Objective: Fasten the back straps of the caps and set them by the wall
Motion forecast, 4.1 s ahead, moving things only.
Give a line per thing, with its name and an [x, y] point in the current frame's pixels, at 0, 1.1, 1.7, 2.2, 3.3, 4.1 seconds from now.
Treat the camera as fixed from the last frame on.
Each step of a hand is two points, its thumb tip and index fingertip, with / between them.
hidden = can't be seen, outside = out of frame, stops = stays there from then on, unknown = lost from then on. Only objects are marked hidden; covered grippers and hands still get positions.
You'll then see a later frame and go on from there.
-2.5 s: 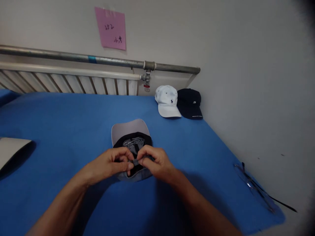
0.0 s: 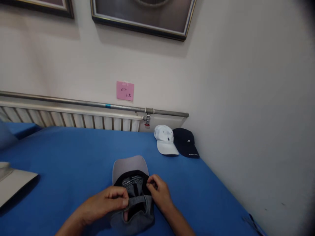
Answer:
left hand: [131, 202]/[126, 210] [130, 200]/[125, 206] [129, 200]/[126, 203] [129, 201]/[126, 203] [126, 203]/[126, 204] [127, 204]/[125, 206]
right hand: [150, 184]/[149, 185] [145, 191]/[147, 191] [146, 189]/[147, 190] [143, 187]/[147, 190] [145, 187]/[144, 191] [146, 188]/[145, 193]

